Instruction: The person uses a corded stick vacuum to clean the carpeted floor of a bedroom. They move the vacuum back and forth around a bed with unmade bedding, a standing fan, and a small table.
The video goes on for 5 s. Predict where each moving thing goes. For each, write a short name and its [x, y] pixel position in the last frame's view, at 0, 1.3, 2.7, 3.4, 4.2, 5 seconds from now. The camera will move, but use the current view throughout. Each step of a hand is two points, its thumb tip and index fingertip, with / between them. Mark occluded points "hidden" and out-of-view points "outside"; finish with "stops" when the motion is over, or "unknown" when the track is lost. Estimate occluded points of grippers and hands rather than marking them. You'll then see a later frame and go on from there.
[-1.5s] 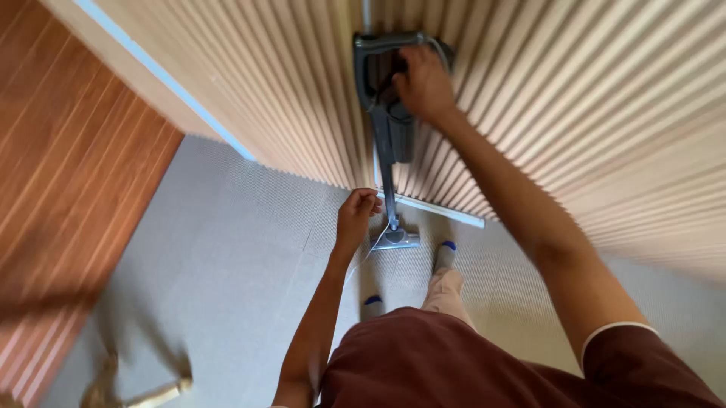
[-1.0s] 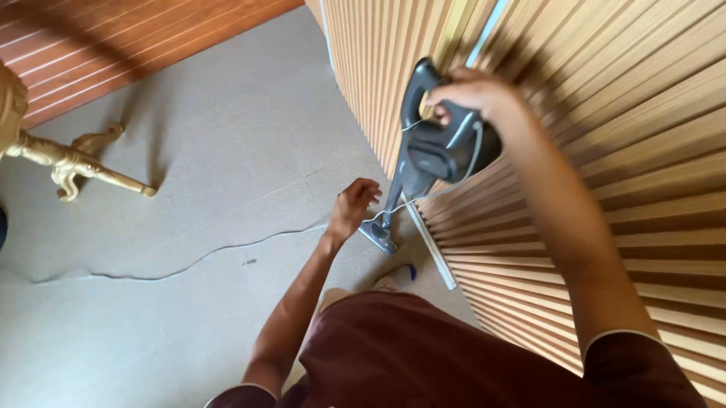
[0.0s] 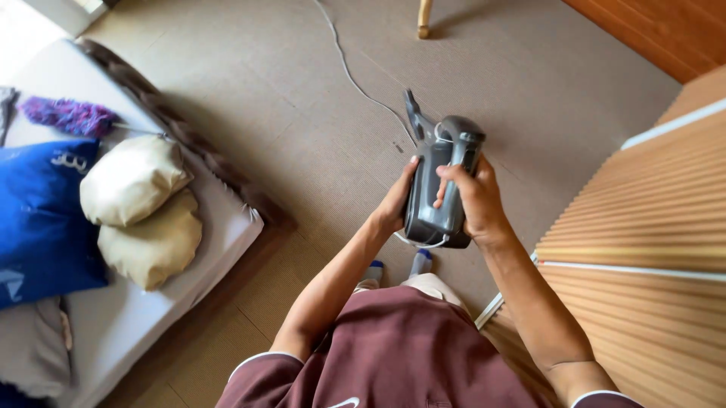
dark gray corded stick vacuum: [433, 181] [235, 13] outside outside outside outside
left hand: [416, 151]/[437, 175] [221, 28]/[244, 36] outside outside outside outside
right hand: [440, 165]/[452, 164] outside outside outside outside outside

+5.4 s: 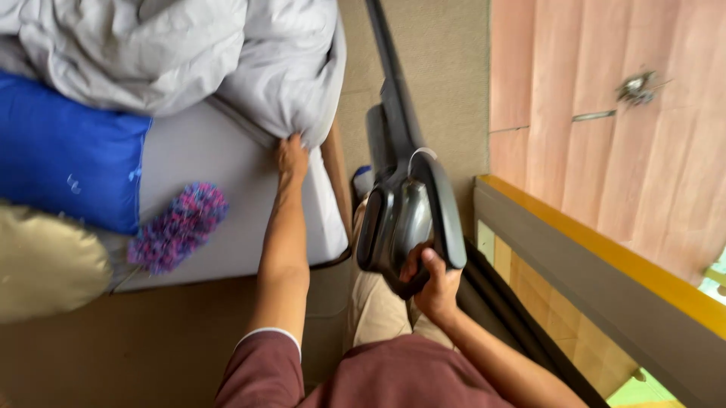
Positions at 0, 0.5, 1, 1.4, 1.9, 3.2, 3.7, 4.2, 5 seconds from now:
dark gray corded stick vacuum: [399, 198] [428, 270] [387, 327] [336, 306] [358, 270] [355, 178] [316, 266] [353, 271] [410, 242]
light gray duvet: [204, 57] [295, 188] [233, 285] [159, 175] [180, 133] [157, 83] [173, 85] stops
left hand: [306, 149]/[300, 139] [303, 242]/[300, 248] [165, 387]/[167, 393] [89, 283]/[70, 291] [269, 226]/[263, 214] [60, 195]/[58, 187] [259, 309]/[253, 304] [351, 312]/[354, 288] [405, 271]/[415, 260]
right hand: [427, 248]/[420, 264] [459, 279]/[453, 294] [418, 327]/[414, 327] [390, 314]/[383, 314] [405, 292]/[392, 299] [403, 207]/[387, 218] [361, 282]/[349, 282] [395, 293]/[377, 282] [445, 309]/[473, 258]

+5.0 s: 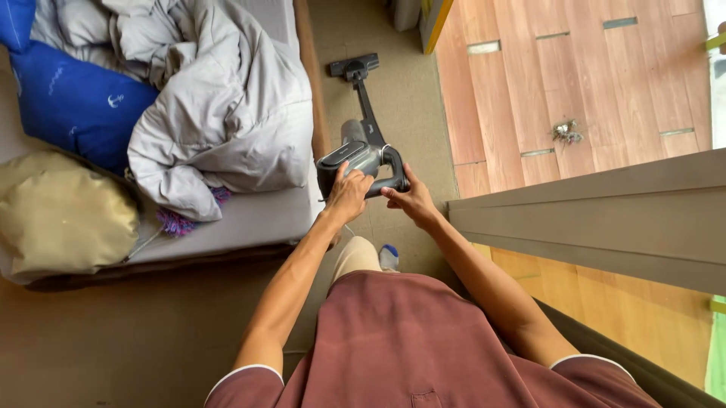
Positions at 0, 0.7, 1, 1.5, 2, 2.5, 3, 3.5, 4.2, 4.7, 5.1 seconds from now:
dark gray corded stick vacuum: [358, 153] [349, 89] [339, 43] outside outside outside outside outside outside outside outside
left hand: [363, 199]/[368, 183] [360, 129]/[367, 113] [366, 76]/[371, 65] outside outside outside outside outside outside outside outside
right hand: [382, 189]/[406, 166] [384, 87]/[390, 98] [374, 34]/[379, 46] outside outside outside outside outside outside outside outside

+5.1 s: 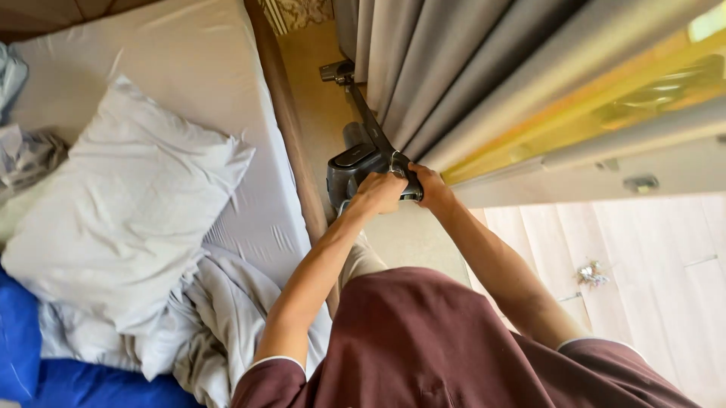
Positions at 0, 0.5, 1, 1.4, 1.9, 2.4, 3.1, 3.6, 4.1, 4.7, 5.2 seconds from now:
dark gray corded stick vacuum: [364, 161] [367, 180] [351, 97] [350, 114] [362, 204] [353, 299] [324, 227] [321, 184] [343, 285] [347, 337] [340, 224]
left hand: [386, 198]/[396, 192] [390, 216]/[402, 210] [369, 128]/[381, 124] [368, 152]/[378, 144] [389, 240]/[395, 232] [387, 342]/[390, 324] [353, 262]/[358, 248] [350, 222]/[350, 210] [375, 320]/[379, 308] [376, 390]/[382, 374] [367, 259]/[372, 251]
right hand: [411, 163]/[414, 172] [415, 171]/[412, 183] [397, 101]/[400, 114] [389, 118]/[390, 129] [400, 195]/[400, 201] [393, 273]/[394, 276] [358, 211]/[363, 215] [348, 178]/[354, 184] [376, 271]/[379, 276] [392, 318]/[393, 322] [375, 223]/[379, 228]

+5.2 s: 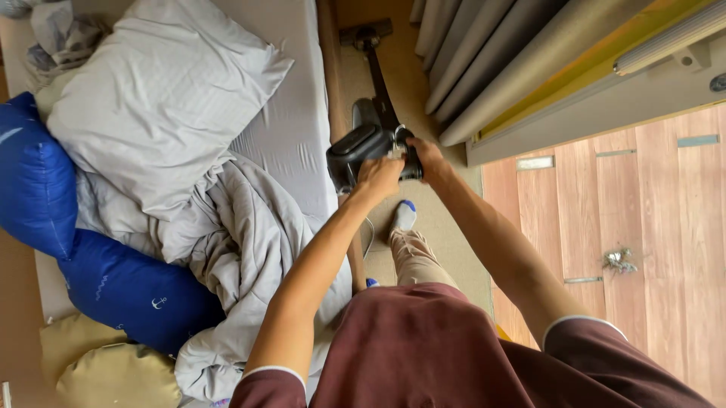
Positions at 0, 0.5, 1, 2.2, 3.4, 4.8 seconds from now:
dark gray corded stick vacuum: [369, 138] [385, 191] [381, 270] [419, 164] [449, 281] [436, 359]
left hand: [390, 179]/[397, 174] [407, 233]/[412, 232] [402, 309]/[411, 290] [443, 204]/[452, 194] [479, 337]/[486, 331] outside/[468, 396]
right hand: [406, 142]/[408, 152] [431, 201]/[428, 212] [436, 266]/[434, 270] [455, 168]/[454, 177] [506, 287]/[500, 295] [483, 352]/[479, 358]

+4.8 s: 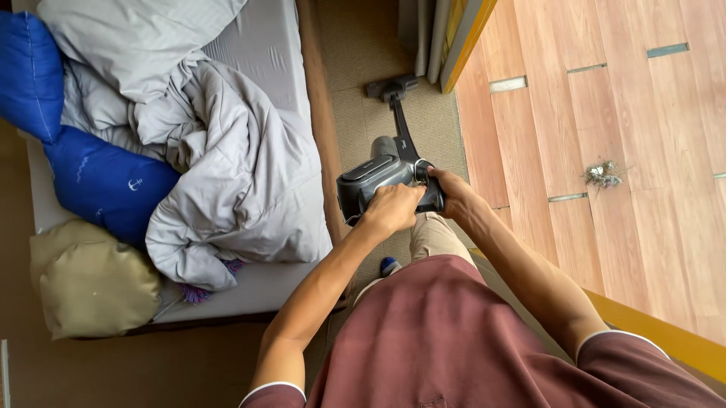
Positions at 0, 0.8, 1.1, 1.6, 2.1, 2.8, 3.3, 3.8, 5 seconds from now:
dark gray corded stick vacuum: [386, 172] [372, 117] [363, 136] [336, 236] [315, 251] [319, 159] [318, 266] [299, 317] [335, 279]
left hand: [408, 209]/[416, 200] [397, 146]/[401, 140] [384, 169]/[386, 161] [359, 281]/[361, 269] [340, 291]/[343, 275] [335, 191]/[338, 185] [334, 309]/[339, 302] [313, 368]/[324, 353] [351, 330]/[363, 318]
right hand: [433, 170]/[432, 180] [406, 108]/[408, 119] [390, 133]/[394, 138] [377, 232]/[380, 236] [362, 235]/[365, 242] [347, 155]/[353, 157] [356, 265]/[362, 263] [351, 311]/[353, 315] [382, 286]/[382, 295]

